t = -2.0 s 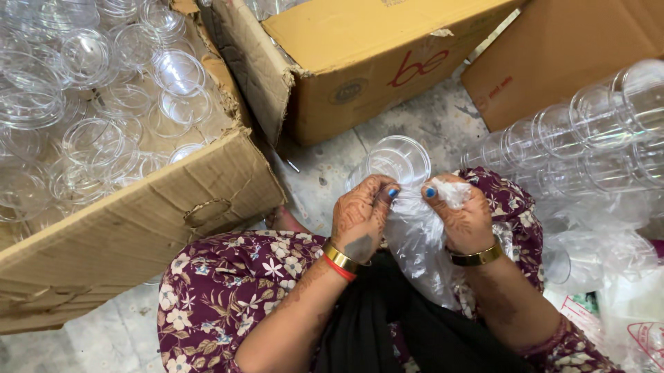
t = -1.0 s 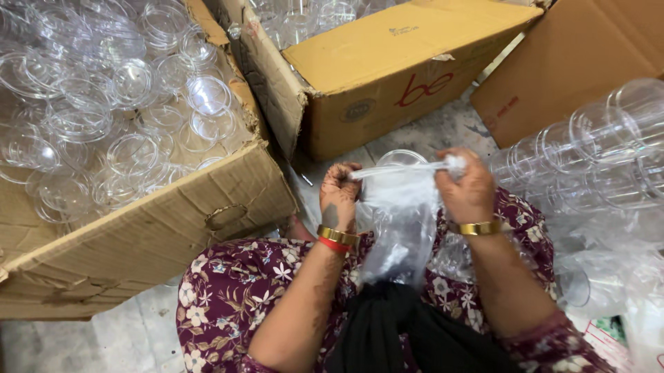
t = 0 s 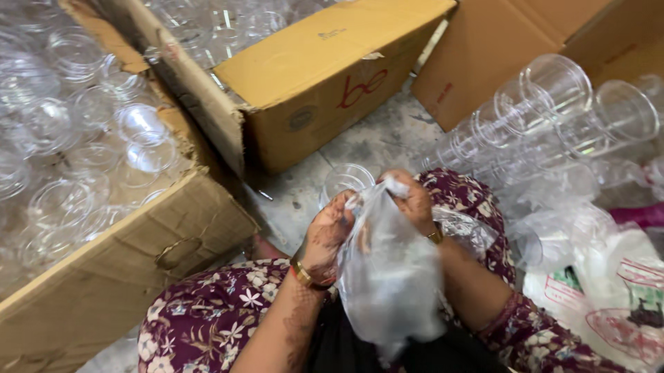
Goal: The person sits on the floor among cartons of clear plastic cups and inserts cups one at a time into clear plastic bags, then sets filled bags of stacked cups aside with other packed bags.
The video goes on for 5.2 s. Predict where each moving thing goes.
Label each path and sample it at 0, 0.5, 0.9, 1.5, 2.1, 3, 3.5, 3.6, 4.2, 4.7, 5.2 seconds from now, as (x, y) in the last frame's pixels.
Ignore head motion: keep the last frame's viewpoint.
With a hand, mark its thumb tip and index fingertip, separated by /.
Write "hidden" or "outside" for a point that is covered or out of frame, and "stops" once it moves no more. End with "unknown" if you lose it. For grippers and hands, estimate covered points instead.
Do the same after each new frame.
large clear plastic cup: (389, 254) (397, 196) (461, 243) (592, 210) (618, 189) (618, 189) (618, 189) (618, 189) (618, 189) (618, 189) hidden
clear plastic bag: (387, 269) (400, 192) (458, 245) (582, 211) (614, 195) (614, 195) (614, 195) (614, 195) (614, 195) (614, 195) hidden
clear plastic bag: hidden hidden hidden hidden hidden (326, 206) (326, 202) (330, 198) (420, 200) (431, 215) (392, 205)
clear plastic bag: hidden hidden hidden hidden hidden (359, 268) (361, 260) (367, 257) (440, 287) (456, 283) (452, 231)
crumpled clear bag with red print: hidden hidden hidden hidden hidden (619, 372) outside outside hidden hidden hidden
left hand: (343, 213)/(355, 203) (315, 224)/(325, 218) (333, 248)/(348, 226) (310, 208)/(309, 201) (314, 208)/(311, 198) (325, 231)/(318, 213) (320, 220)/(310, 198) (336, 227)/(310, 199) (416, 252)/(392, 211) (398, 208)/(390, 198) (375, 199)/(375, 188)
right hand: (389, 192)/(383, 182) (447, 241)/(399, 219) (432, 279)/(430, 234) (558, 228)/(599, 206) (484, 238)/(488, 223) (568, 324)/(583, 300) outside outside (471, 242)/(478, 193) (447, 191)/(450, 180) (460, 196)/(463, 179)

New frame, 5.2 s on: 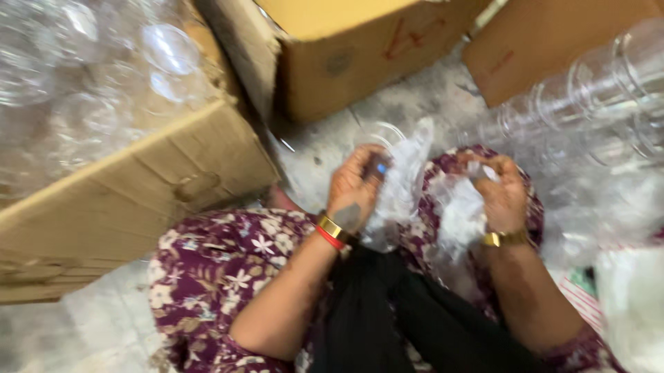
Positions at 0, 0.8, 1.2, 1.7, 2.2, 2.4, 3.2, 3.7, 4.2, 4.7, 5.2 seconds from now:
clear plastic cup: (380, 143) (380, 143) (380, 143) (380, 143) (380, 143) (380, 143) (380, 143) (380, 143) (383, 152) (411, 194) (387, 176)
clear plastic bag: (403, 181) (397, 173) (381, 158) (373, 153) (382, 184) (381, 208) (374, 200) (373, 198) (374, 208) (417, 209) (354, 172)
clear plastic bag: (459, 218) (428, 252) (426, 237) (425, 232) (420, 241) (427, 251) (444, 243) hidden hidden hidden hidden
left hand: (386, 172)/(389, 161) (356, 147)/(354, 146) (353, 144)/(344, 140) (347, 160)/(353, 152) (380, 183)/(366, 125) (374, 188)/(373, 153) (319, 135)/(331, 138) (331, 150)/(331, 145) (342, 149)/(343, 144) (355, 161)/(365, 159) (287, 133)/(306, 127)
right hand: (474, 183)/(482, 167) (424, 176)/(392, 167) (448, 154)/(391, 157) (375, 217)/(380, 166) (399, 176)/(392, 173) (403, 192)/(392, 189) (414, 160)/(396, 168) (405, 147)/(408, 140) (408, 155)/(401, 141) (415, 162)/(392, 151) (392, 174)/(384, 132)

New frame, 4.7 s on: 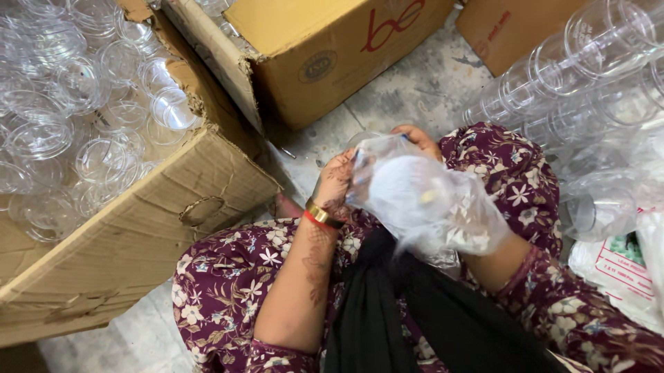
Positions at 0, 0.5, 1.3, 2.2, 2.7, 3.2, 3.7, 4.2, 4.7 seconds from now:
clear plastic cup: (407, 189) (380, 176) (644, 194) hidden hidden hidden hidden hidden hidden
clear plastic bag: (425, 197) (353, 170) (608, 199) hidden hidden hidden hidden hidden hidden
clear plastic bag: hidden hidden hidden (533, 190) (368, 198) (383, 197) (391, 198) (387, 204) (385, 195)
left hand: (355, 158)/(365, 154) (280, 143)/(299, 133) (259, 139)/(269, 145) (334, 154)/(341, 139) (360, 156)/(346, 143) (377, 163)/(347, 142) (368, 156)/(363, 145) (373, 161)/(362, 154) (369, 159)/(360, 144)
right hand: (415, 150)/(391, 142) (391, 167)/(379, 124) (627, 193)/outside (582, 173)/(553, 164) (383, 140)/(389, 110) (387, 135)/(381, 131) (386, 145)/(381, 141) (409, 125)/(385, 122) (399, 138)/(395, 128)

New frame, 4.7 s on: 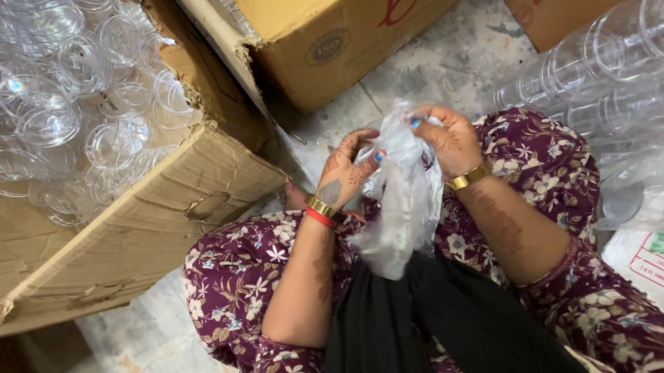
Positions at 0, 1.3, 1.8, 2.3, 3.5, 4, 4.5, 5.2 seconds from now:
clear plastic cup: (379, 145) (379, 145) (395, 141) (434, 185) (618, 183) hidden hidden hidden
clear plastic bag: (399, 192) (395, 176) (410, 178) (434, 180) (605, 176) hidden hidden hidden
small clear plastic bag: hidden hidden hidden hidden hidden (587, 167) (382, 138) (384, 142)
left hand: (382, 153)/(373, 135) (343, 134)/(336, 127) (361, 137)/(360, 130) (365, 134)/(373, 131) (244, 126)/(264, 126) (293, 143)/(312, 124) (358, 139)/(355, 132) (370, 143)/(353, 118)
right hand: (417, 128)/(413, 116) (414, 135)/(417, 128) (416, 122)/(407, 109) (410, 142)/(394, 137) outside/(652, 191) (577, 173)/(604, 131) (400, 116)/(379, 107) (404, 125)/(402, 118)

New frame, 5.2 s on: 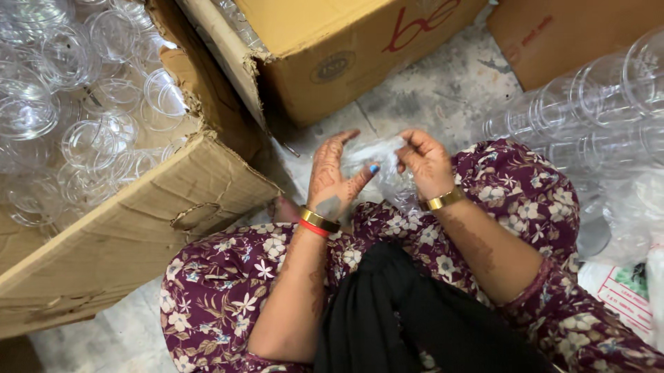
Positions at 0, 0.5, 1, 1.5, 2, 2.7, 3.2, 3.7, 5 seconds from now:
small clear plastic cup: (386, 176) (386, 176) (386, 176) (374, 173) (384, 187) (354, 156) (394, 195) outside outside
small clear plastic bag: (379, 164) (386, 171) (374, 180) (373, 189) (378, 182) (332, 139) (352, 175) outside outside
left hand: (366, 164)/(351, 139) (366, 162)/(366, 160) (327, 131)/(329, 127) (348, 146)/(343, 130) (355, 143)/(374, 144) (277, 126)/(284, 105) (251, 124)/(268, 129) (260, 127)/(270, 143) (275, 138)/(284, 142)
right hand: (398, 148)/(396, 141) (400, 141)/(390, 143) (390, 141)/(396, 138) (391, 144)/(378, 125) (386, 140)/(383, 129) (385, 125)/(358, 116) (406, 227)/(436, 184) outside (644, 261)/(659, 253)

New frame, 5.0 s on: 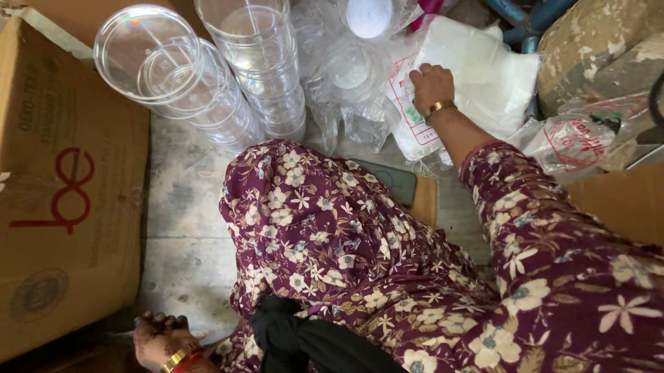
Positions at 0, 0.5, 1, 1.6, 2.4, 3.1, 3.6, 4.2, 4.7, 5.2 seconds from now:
stack of flat white plastic bags: (479, 78) (464, 111) (475, 112) (475, 112) (471, 109) (321, 192) (306, 188) (301, 199) (210, 231) (285, 239)
left hand: (134, 317)/(145, 310) (136, 308)/(146, 305) (143, 307)/(149, 307) (148, 305)/(154, 305) (149, 297)/(154, 298) (250, 267)/(248, 228) (263, 227)/(256, 219) (254, 245)/(248, 231) (235, 331)/(232, 317) (351, 259)/(356, 257)
right hand: (416, 86)/(413, 74) (418, 157)/(406, 146) (407, 130)/(413, 125) (415, 119)/(416, 121) (435, 80)/(431, 74) (313, 96)/(296, 116) (356, 75)/(353, 58) (293, 230)/(277, 189) (287, 202)/(261, 204) (231, 211)/(237, 211)

